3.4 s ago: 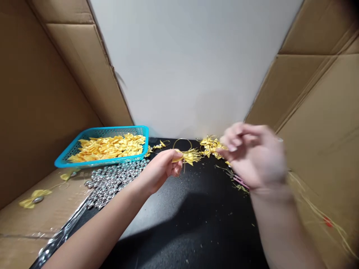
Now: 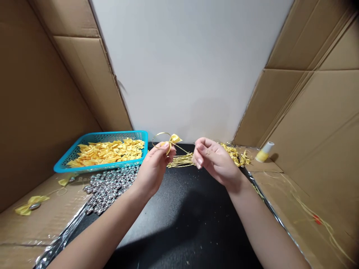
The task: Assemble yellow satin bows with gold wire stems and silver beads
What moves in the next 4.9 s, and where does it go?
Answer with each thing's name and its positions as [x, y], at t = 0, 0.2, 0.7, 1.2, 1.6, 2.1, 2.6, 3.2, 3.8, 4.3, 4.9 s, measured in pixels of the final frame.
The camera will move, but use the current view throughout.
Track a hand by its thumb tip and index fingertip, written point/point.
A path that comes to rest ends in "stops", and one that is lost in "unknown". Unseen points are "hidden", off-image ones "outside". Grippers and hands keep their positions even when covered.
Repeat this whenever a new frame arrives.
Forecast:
yellow satin bow: [171, 142] [172, 143] [175, 148] [181, 156] [190, 159] [179, 151] [177, 148] [173, 149] [175, 153] [176, 156] [178, 158]
thin gold wire: [181, 148] [185, 145] [189, 148] [181, 156] [203, 154] [195, 149] [189, 153] [166, 144] [161, 145] [160, 145] [164, 147]
left hand: [172, 144]/[171, 152] [171, 143]/[171, 151] [176, 147]/[170, 156] [184, 155]/[177, 163] [189, 162]/[186, 171] [179, 150]/[181, 155] [178, 150]/[179, 147] [173, 150]/[173, 154] [175, 151]/[175, 155] [178, 155]/[175, 165] [179, 156]/[180, 162]
right hand: [197, 144]/[198, 151] [207, 136]/[209, 145] [203, 136]/[207, 144] [179, 156]/[184, 161] [216, 130]/[216, 137] [220, 134]/[220, 142] [196, 147]/[199, 153] [191, 155]/[191, 161] [188, 154]/[188, 159] [186, 155]/[186, 162] [191, 158]/[191, 166]

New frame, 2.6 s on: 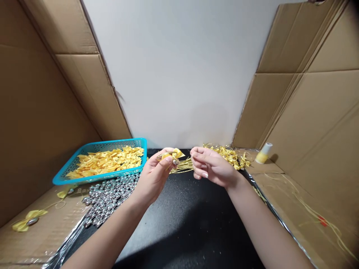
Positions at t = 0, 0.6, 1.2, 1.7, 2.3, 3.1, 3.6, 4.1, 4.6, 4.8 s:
yellow satin bow: [173, 155] [170, 155] [171, 160] [172, 163] [175, 165] [175, 163] [174, 163] [174, 161] [175, 161] [175, 158]
thin gold wire: [185, 159] [162, 151] [157, 153] [156, 153] [160, 154] [161, 154] [160, 154] [175, 163] [177, 164] [189, 156]
left hand: [174, 156]/[176, 153] [170, 157]/[170, 161] [171, 158]/[171, 162] [174, 161]/[171, 172] [176, 163]/[177, 169] [174, 163]/[175, 174] [174, 162]/[174, 176] [175, 162]/[169, 176] [175, 160]/[172, 172] [174, 158]/[171, 170]
right hand: [192, 152]/[196, 158] [187, 161]/[187, 167] [184, 160]/[185, 165] [182, 162]/[183, 168] [187, 164]/[187, 172] [180, 162]/[183, 168] [176, 162]/[179, 169] [184, 162]/[181, 162] [187, 161]/[182, 165] [212, 150]/[206, 153]

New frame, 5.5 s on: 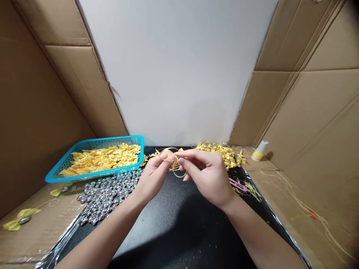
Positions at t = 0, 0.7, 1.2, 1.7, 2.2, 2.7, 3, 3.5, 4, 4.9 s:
thin gold wire: [176, 167] [172, 150] [170, 148] [170, 148] [170, 149] [170, 149] [169, 148] [166, 140] [163, 144] [162, 143]
left hand: [177, 156]/[173, 168] [170, 154]/[166, 170] [168, 154]/[166, 171] [168, 154]/[163, 170] [168, 154]/[164, 170] [168, 155]/[164, 170] [167, 155]/[163, 171] [175, 157]/[173, 173] [172, 158]/[172, 173] [173, 159]/[176, 174]
right hand: [180, 158]/[175, 157] [184, 162]/[183, 162] [184, 164]/[184, 164] [183, 167]/[184, 166] [184, 167]/[185, 165] [184, 166]/[184, 165] [183, 168]/[184, 167] [183, 165]/[186, 164] stops

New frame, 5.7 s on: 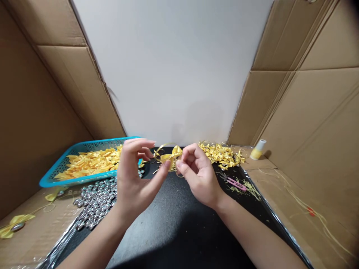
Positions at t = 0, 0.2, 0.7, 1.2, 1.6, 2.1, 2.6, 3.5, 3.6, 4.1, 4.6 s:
thin gold wire: [163, 146] [164, 149] [159, 141] [158, 143] [159, 140] [159, 141] [159, 140] [155, 146] [155, 147] [156, 148] [150, 147]
left hand: [166, 161]/[159, 150] [163, 162]/[163, 162] [164, 159]/[164, 163] [162, 160]/[163, 165] [161, 159]/[162, 164] [163, 158]/[164, 163] [163, 160]/[165, 166] [165, 162]/[164, 166] [165, 161]/[164, 166] [166, 164]/[165, 170] [162, 161]/[161, 167]
right hand: [177, 163]/[183, 163] [177, 164]/[183, 165] [179, 164]/[185, 164] [179, 165]/[184, 167] [179, 165]/[184, 167] [178, 166]/[184, 168] [180, 163]/[184, 167] [181, 167]/[185, 171] [181, 168]/[184, 171] [183, 172]/[187, 174] [174, 168]/[178, 177]

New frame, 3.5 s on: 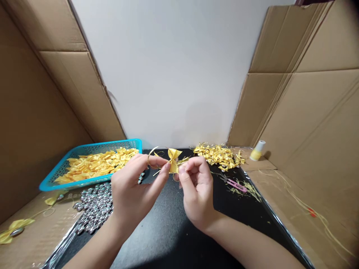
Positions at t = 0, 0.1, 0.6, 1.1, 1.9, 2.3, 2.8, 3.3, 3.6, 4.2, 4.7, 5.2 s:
yellow satin bow: [174, 161] [174, 161] [175, 163] [171, 160] [172, 160] [171, 160] [173, 158] [178, 170] [180, 171] [176, 169] [177, 162] [177, 161]
thin gold wire: [155, 149] [155, 150] [156, 151] [150, 150] [152, 149] [154, 148] [159, 145] [172, 156] [173, 156] [174, 157] [167, 150] [171, 162]
left hand: [165, 165]/[164, 169] [164, 164]/[164, 169] [166, 166]/[165, 173] [162, 164]/[160, 170] [163, 164]/[163, 169] [164, 165]/[164, 170] [165, 162]/[164, 166] [174, 167]/[174, 171] [175, 168]/[175, 172] [173, 168]/[171, 172] [173, 167]/[173, 168] [173, 168]/[174, 171]
right hand: [181, 169]/[185, 173] [180, 170]/[184, 174] [183, 174]/[187, 177] [174, 171]/[178, 180] [175, 174]/[185, 187] [175, 172]/[186, 184] [181, 163]/[184, 164] [183, 163]/[182, 163] [183, 165]/[181, 164] [182, 161]/[179, 165] [183, 161]/[182, 161] [182, 162]/[182, 165]

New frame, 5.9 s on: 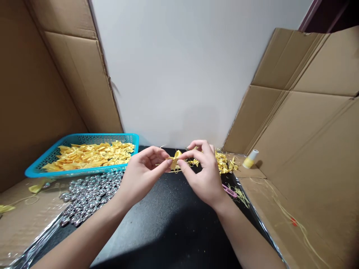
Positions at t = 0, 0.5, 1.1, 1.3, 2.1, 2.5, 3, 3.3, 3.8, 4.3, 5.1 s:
yellow satin bow: [175, 159] [174, 164] [171, 163] [172, 164] [173, 165] [174, 167] [182, 170] [183, 170] [185, 174] [186, 170] [180, 184]
thin gold wire: [168, 153] [172, 153] [172, 150] [172, 151] [175, 153] [176, 153] [178, 155] [177, 155] [188, 160] [185, 158] [184, 174]
left hand: [174, 160]/[169, 160] [175, 166]/[170, 167] [177, 163]/[170, 161] [178, 165]/[172, 163] [175, 169]/[174, 169] [176, 169]/[174, 171] [178, 171]/[175, 174] [179, 171]/[175, 174] [182, 173]/[178, 176] [182, 173]/[182, 173] [182, 180]/[179, 185]
right hand: [181, 160]/[179, 161] [179, 161]/[177, 164] [177, 161]/[175, 164] [177, 162]/[176, 167] [177, 164]/[177, 168] [177, 164]/[177, 168] [187, 152]/[187, 156] [185, 153]/[184, 157] [214, 134]/[214, 137] [204, 141]/[199, 145] [188, 161]/[187, 165]

